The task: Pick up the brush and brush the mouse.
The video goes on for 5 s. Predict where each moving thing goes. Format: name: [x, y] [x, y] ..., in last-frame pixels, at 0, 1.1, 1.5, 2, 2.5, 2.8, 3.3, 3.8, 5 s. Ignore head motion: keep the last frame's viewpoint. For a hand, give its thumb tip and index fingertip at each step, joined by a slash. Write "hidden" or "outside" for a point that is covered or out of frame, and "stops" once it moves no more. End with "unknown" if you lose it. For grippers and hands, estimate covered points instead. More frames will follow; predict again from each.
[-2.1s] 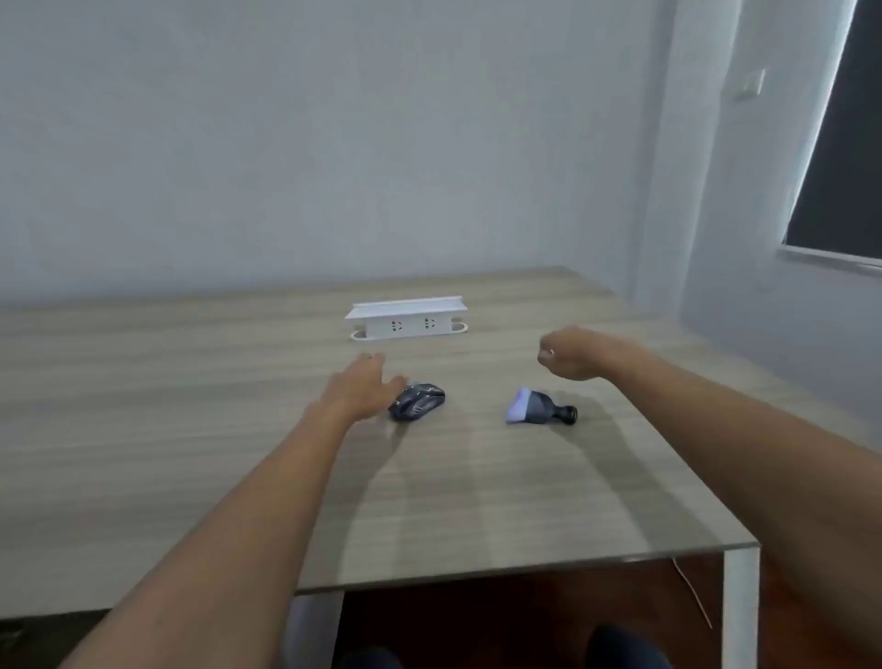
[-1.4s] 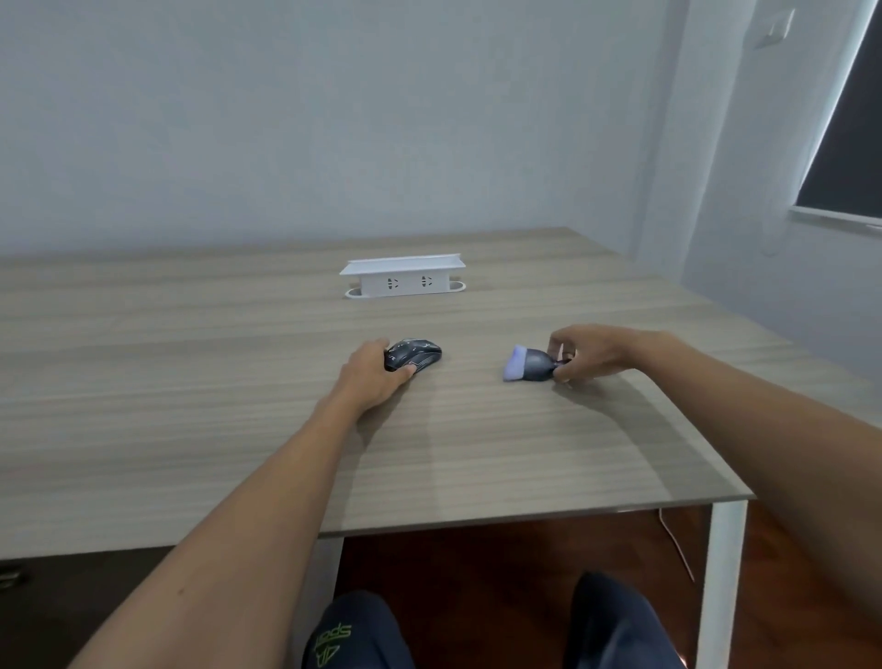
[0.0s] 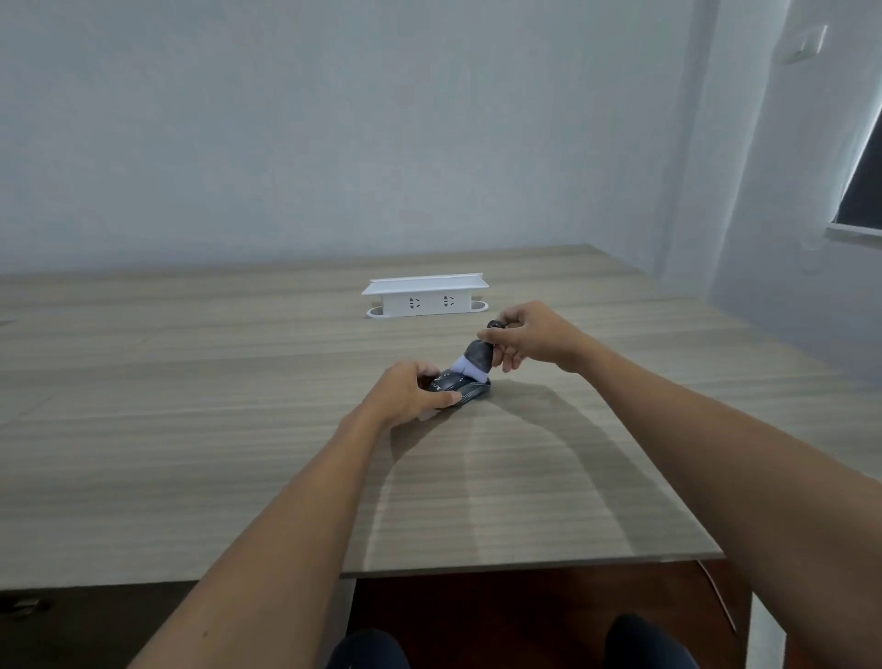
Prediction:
black brush with lavender bristles: [478, 356] [479, 355] [471, 357] [473, 356] [481, 356] [483, 357] [479, 354] [462, 344] [479, 347]
right hand: [484, 336]/[493, 345] [486, 339]/[494, 346] [475, 340]/[485, 344] [479, 337]/[486, 347] [487, 338]/[494, 349] [486, 340]/[494, 348] [483, 337]/[490, 347] [467, 327]/[475, 338] [475, 332]/[483, 342]

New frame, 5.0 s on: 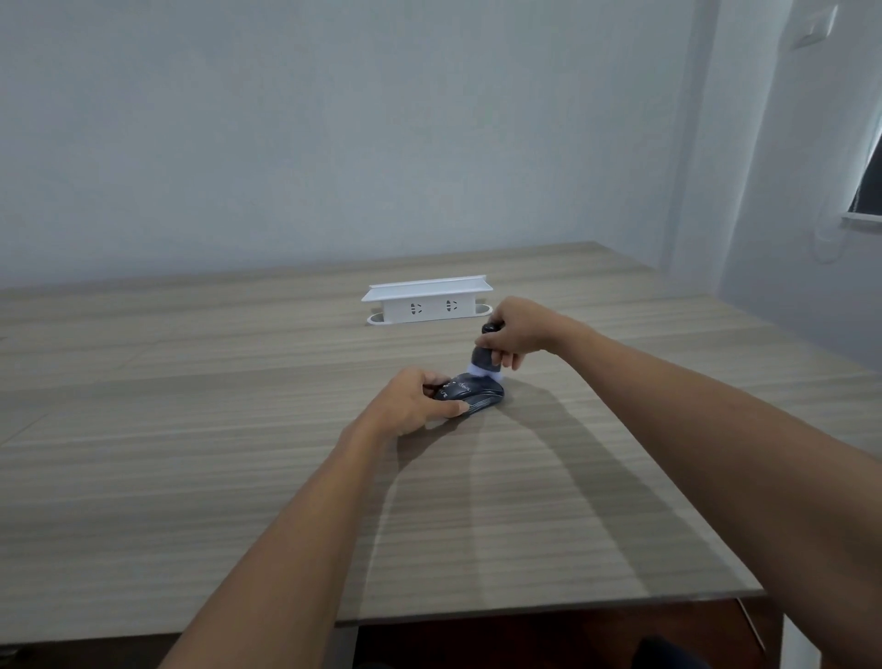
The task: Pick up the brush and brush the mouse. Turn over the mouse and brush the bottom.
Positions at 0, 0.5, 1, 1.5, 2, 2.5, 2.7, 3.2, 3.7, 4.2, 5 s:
left hand: [465, 407]/[464, 394] [465, 407]/[465, 393] [465, 408]/[464, 390] [464, 407]/[462, 391] [464, 406]/[461, 391] [466, 405]/[461, 393] [466, 405]/[461, 394] [465, 405]/[460, 393] [468, 407]/[461, 397] [466, 404]/[459, 398] [453, 371]/[438, 407]
right hand: [481, 340]/[491, 350] [478, 338]/[486, 349] [470, 338]/[477, 348] [483, 341]/[489, 353] [489, 343]/[492, 357] [492, 346]/[496, 360] [503, 349]/[505, 367] [494, 352]/[500, 369] [479, 350]/[486, 362] [489, 349]/[498, 365] [489, 345]/[495, 356]

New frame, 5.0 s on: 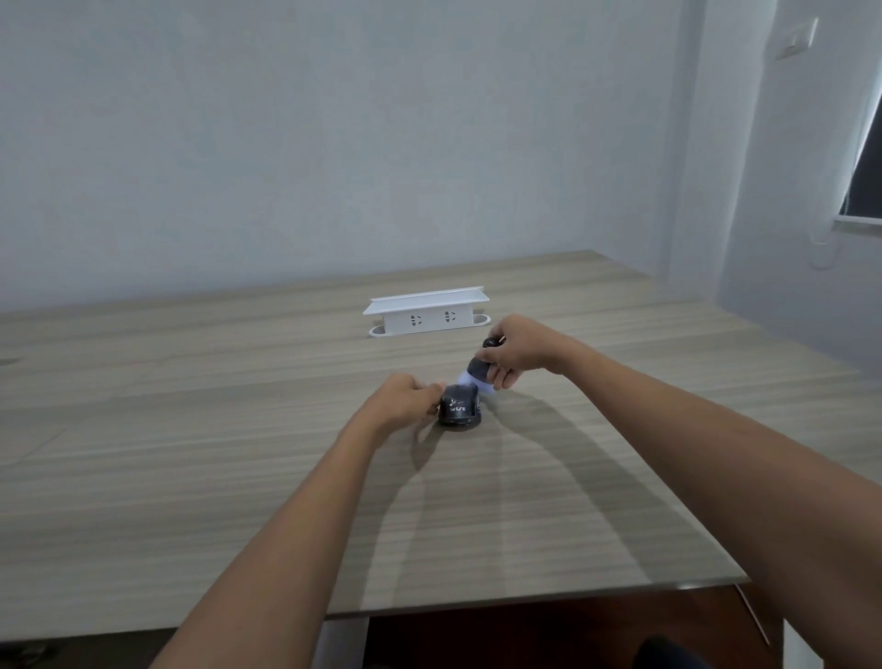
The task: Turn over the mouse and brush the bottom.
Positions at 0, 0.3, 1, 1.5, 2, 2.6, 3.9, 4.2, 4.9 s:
black brush with lavender bristles: [481, 367] [480, 363] [485, 372] [486, 363] [469, 369] [476, 371] [486, 376] [499, 378] [489, 381]
left hand: [448, 379]/[436, 414] [426, 396]/[426, 406] [442, 413]/[451, 380] [442, 416]/[443, 385] [453, 422]/[449, 406] [457, 423]/[450, 401] [477, 421]/[449, 417] [479, 422]/[439, 420] [482, 425]/[430, 424]
right hand: [483, 353]/[489, 364] [483, 349]/[489, 360] [488, 356]/[494, 367] [493, 345]/[497, 359] [470, 351]/[477, 364] [478, 353]/[483, 369] [485, 357]/[490, 376] [499, 358]/[505, 380] [494, 367]/[495, 387]

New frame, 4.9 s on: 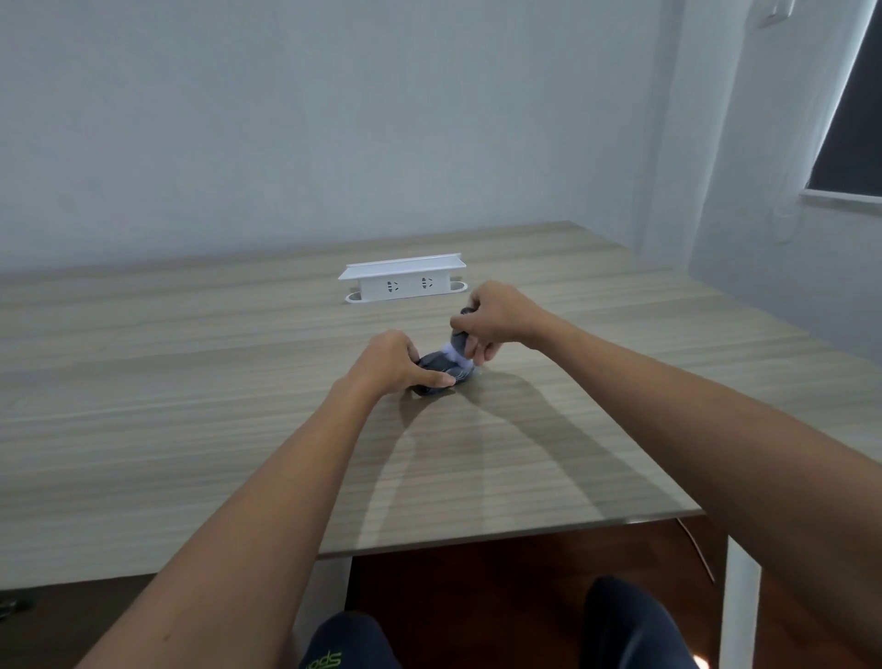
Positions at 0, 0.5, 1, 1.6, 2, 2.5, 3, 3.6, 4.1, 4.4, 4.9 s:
black brush with lavender bristles: [462, 341] [473, 334] [474, 351] [472, 358] [470, 364] [476, 351] [472, 349] [461, 365] [453, 368] [472, 345] [469, 344]
left hand: [454, 383]/[404, 383] [448, 354]/[417, 369] [444, 360]/[440, 344] [441, 360]/[438, 344] [440, 362]/[437, 346] [435, 363]/[434, 347] [432, 361]/[433, 346] [433, 361]/[434, 347] [424, 363]/[434, 351] [432, 362]/[431, 346] [431, 361]/[432, 346]
right hand: [466, 327]/[468, 346] [484, 320]/[486, 332] [483, 347]/[477, 367] [490, 354]/[487, 372] [488, 361]/[488, 378] [498, 348]/[494, 365] [494, 347]/[490, 364] [479, 363]/[480, 373] [470, 363]/[473, 371] [490, 347]/[486, 351] [489, 346]/[484, 356]

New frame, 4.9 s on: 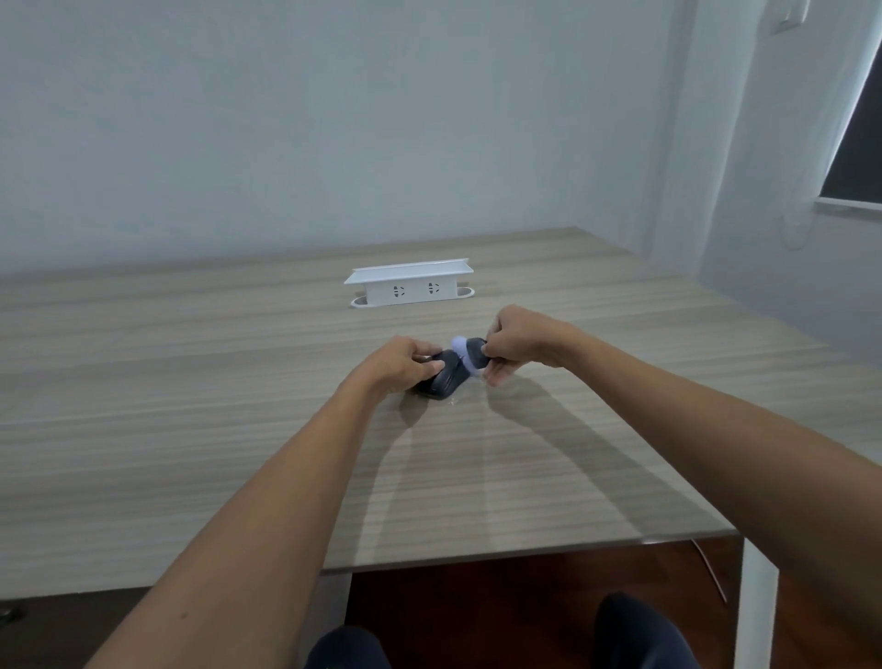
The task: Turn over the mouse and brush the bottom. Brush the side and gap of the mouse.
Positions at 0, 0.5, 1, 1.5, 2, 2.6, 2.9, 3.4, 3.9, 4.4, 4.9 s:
black brush with lavender bristles: [477, 352] [473, 350] [472, 323] [462, 335] [464, 344] [468, 344] [464, 354] [462, 360] stops
left hand: [438, 369]/[439, 353] [438, 368]/[440, 352] [434, 354]/[434, 375] [464, 379]/[426, 378] [437, 349]/[413, 373] [424, 398]/[441, 350] [424, 391]/[427, 353] stops
right hand: [498, 354]/[492, 364] [495, 348]/[491, 367] [490, 314]/[487, 326] [468, 321]/[473, 328] [474, 331]/[477, 343] [486, 334]/[477, 351] [478, 345]/[467, 365] stops

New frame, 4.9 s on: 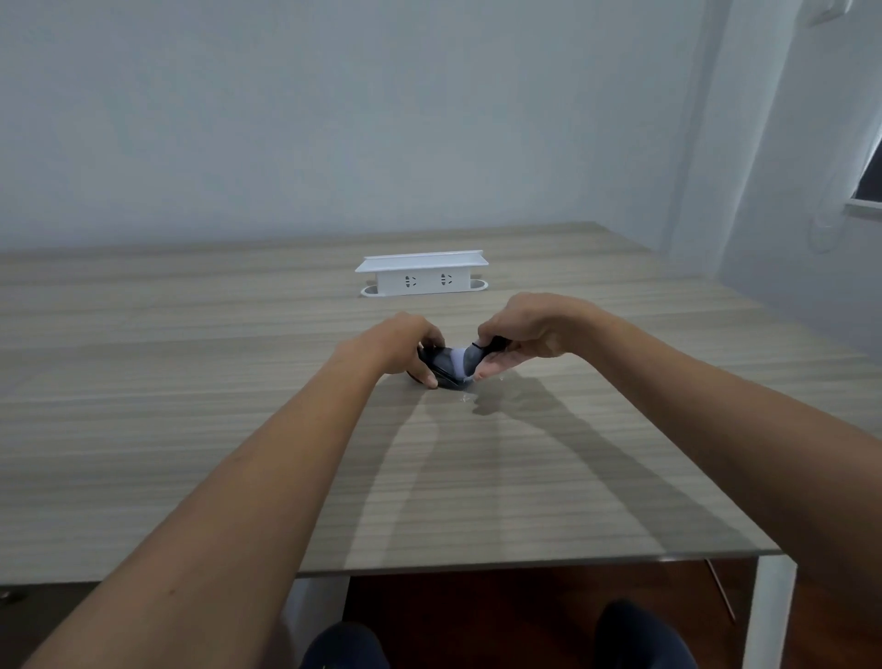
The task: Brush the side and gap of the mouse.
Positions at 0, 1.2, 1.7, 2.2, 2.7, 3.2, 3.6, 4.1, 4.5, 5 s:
black brush with lavender bristles: [474, 357] [463, 357] [492, 356] [469, 344] [485, 348] [486, 352] [483, 343] [468, 343] [464, 355] [472, 361]
left hand: [432, 387]/[438, 349] [437, 385]/[438, 352] [439, 384]/[436, 355] [432, 383]/[436, 353] [426, 379]/[432, 359] [435, 378]/[427, 369] [438, 356]/[425, 372] [443, 359]/[447, 346] [436, 354]/[442, 358] [433, 356]/[445, 349]
right hand: [488, 342]/[481, 355] [475, 339]/[474, 360] [500, 340]/[495, 362] [488, 331]/[477, 354] [492, 331]/[486, 352] [495, 335]/[485, 358] [495, 338]/[491, 358] [482, 343]/[482, 361] [480, 351]/[484, 371] [494, 360]/[493, 380]

